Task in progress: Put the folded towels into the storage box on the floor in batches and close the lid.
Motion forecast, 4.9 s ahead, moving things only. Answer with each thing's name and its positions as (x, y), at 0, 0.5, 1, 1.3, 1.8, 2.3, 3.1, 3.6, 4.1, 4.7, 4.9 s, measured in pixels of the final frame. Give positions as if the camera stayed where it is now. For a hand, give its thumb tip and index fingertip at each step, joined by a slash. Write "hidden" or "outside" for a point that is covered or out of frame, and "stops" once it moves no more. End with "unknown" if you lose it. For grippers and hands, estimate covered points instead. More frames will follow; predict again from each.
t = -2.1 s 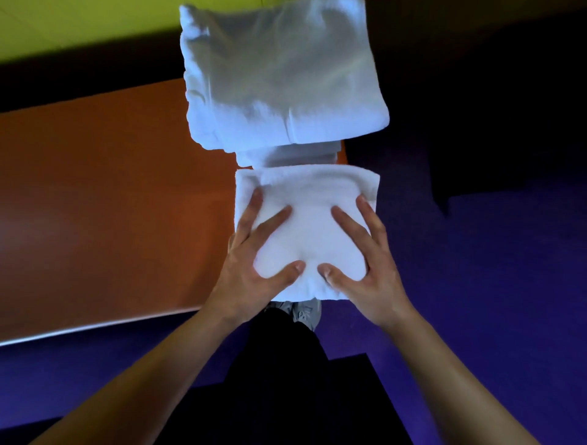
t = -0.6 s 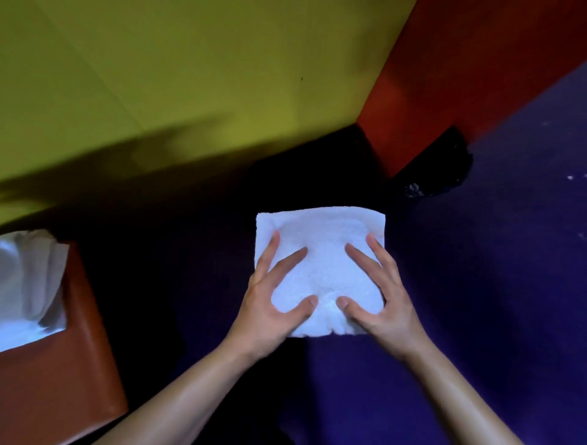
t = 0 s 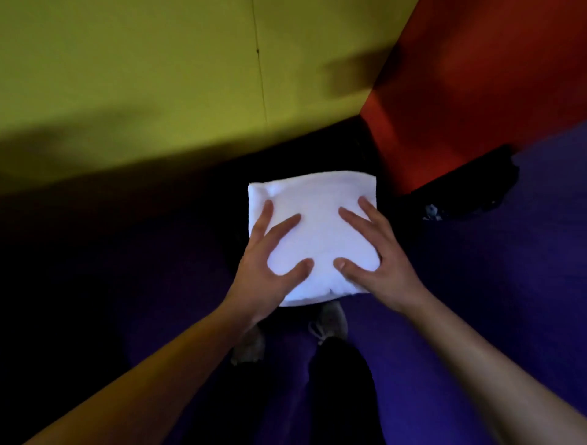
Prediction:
small stack of folded white towels: (315, 235) (317, 201) (321, 197) (321, 197) (330, 193) stops
left hand: (313, 264)/(301, 219) (317, 214)/(308, 193) (328, 210)/(316, 190) (323, 210)/(315, 191) (307, 230)/(302, 205) (183, 315)/(171, 258) outside outside outside outside outside
right hand: (337, 263)/(342, 213) (331, 211)/(331, 185) (332, 205)/(330, 186) (332, 204)/(333, 184) (333, 221)/(336, 195) (244, 269)/(247, 214) outside outside outside outside outside

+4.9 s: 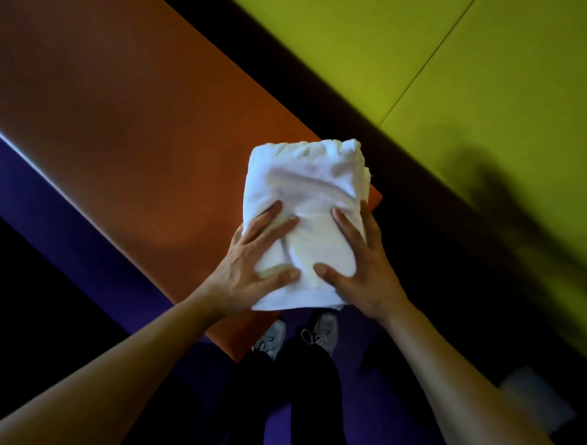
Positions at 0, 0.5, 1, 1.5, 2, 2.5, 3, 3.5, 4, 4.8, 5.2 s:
large stack of folded white towels: (305, 223) (301, 251) (303, 255) (443, 366) outside (541, 429) (509, 394) (491, 389) stops
dark woven box lid: hidden hidden hidden hidden hidden hidden hidden hidden hidden (479, 370) (500, 390)
left hand: (295, 271)/(294, 216) (288, 300)/(292, 247) (297, 307)/(302, 251) outside/(472, 385) outside outside/(555, 428) (499, 414)/(512, 384) (476, 393)/(502, 379) (454, 390)/(491, 377) (472, 386)/(475, 361) (472, 410)/(483, 392)
right hand: (318, 269)/(339, 211) (307, 300)/(341, 249) (315, 297)/(348, 252) (465, 432)/(516, 383) outside (540, 444)/(573, 433) (507, 404)/(530, 389) (513, 400)/(526, 386) (504, 416)/(515, 397) (507, 409)/(523, 388) (538, 416)/(528, 407)

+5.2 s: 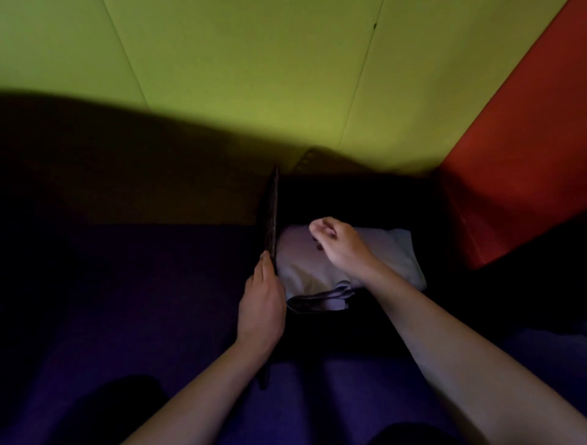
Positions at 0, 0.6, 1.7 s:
dark woven box lid: (271, 239) (306, 257) (348, 251)
left hand: (274, 286)/(269, 258) (322, 331)/(326, 293) (269, 271)/(260, 245)
right hand: (311, 227)/(313, 233) (406, 246)/(419, 233) (444, 292)/(453, 295)

